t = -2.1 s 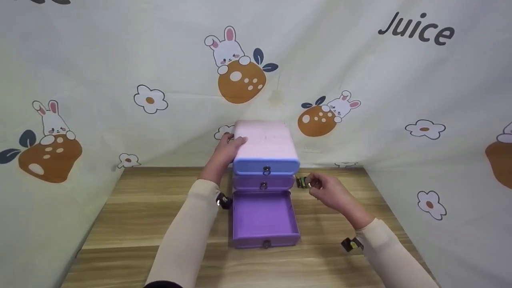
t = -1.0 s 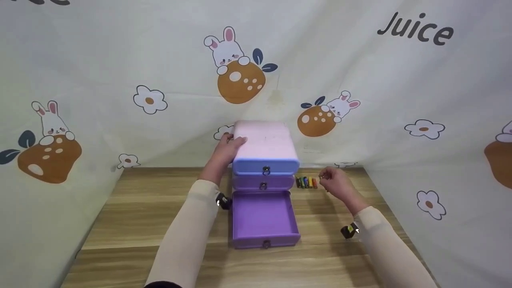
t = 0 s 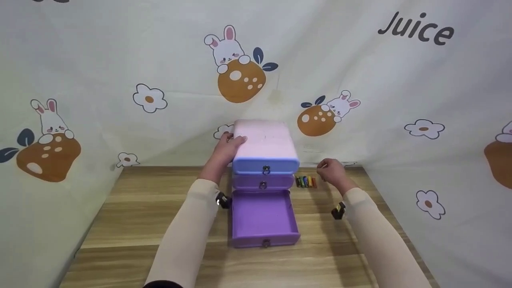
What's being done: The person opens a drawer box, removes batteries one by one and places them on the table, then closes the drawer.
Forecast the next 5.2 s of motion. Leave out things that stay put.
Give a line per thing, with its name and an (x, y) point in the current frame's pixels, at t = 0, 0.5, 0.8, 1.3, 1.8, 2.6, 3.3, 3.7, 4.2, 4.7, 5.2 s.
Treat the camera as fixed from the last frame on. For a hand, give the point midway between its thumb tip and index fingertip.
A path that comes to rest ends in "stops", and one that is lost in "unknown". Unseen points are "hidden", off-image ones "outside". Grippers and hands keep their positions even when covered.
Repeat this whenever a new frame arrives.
gray-brown battery: (322, 166) (324, 165) (324, 168) (322, 173) (320, 176) hidden hidden hidden (319, 183) stops
right hand: (315, 173) (317, 171) (316, 174) (316, 179) (315, 181) (316, 180) (315, 182) (302, 191) (285, 216) (265, 255) (264, 258)

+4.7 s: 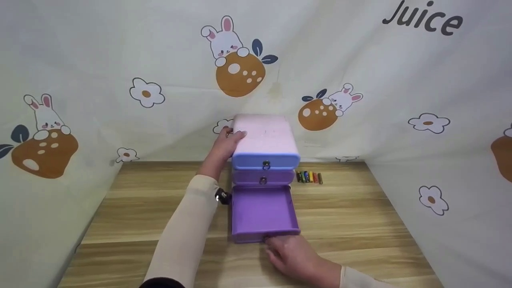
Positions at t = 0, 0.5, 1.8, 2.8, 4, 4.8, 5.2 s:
purple plastic drawer: (264, 215) (265, 215) (264, 214) (264, 211) (263, 207) stops
right hand: (264, 251) (264, 254) (267, 251) (265, 246) (262, 233) (261, 229) (262, 226)

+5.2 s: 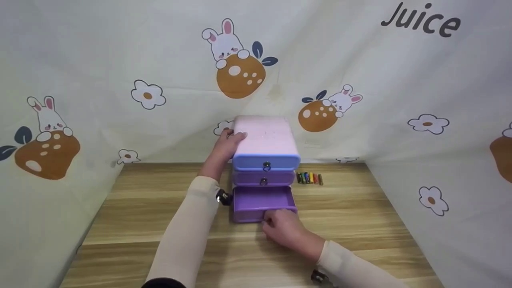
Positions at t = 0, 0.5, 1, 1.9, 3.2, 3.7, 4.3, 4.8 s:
purple plastic drawer: (264, 205) (264, 203) (264, 202) (262, 200) (262, 198) stops
right hand: (263, 227) (263, 226) (261, 223) (259, 219) (260, 213) (259, 210) (259, 207) (258, 206)

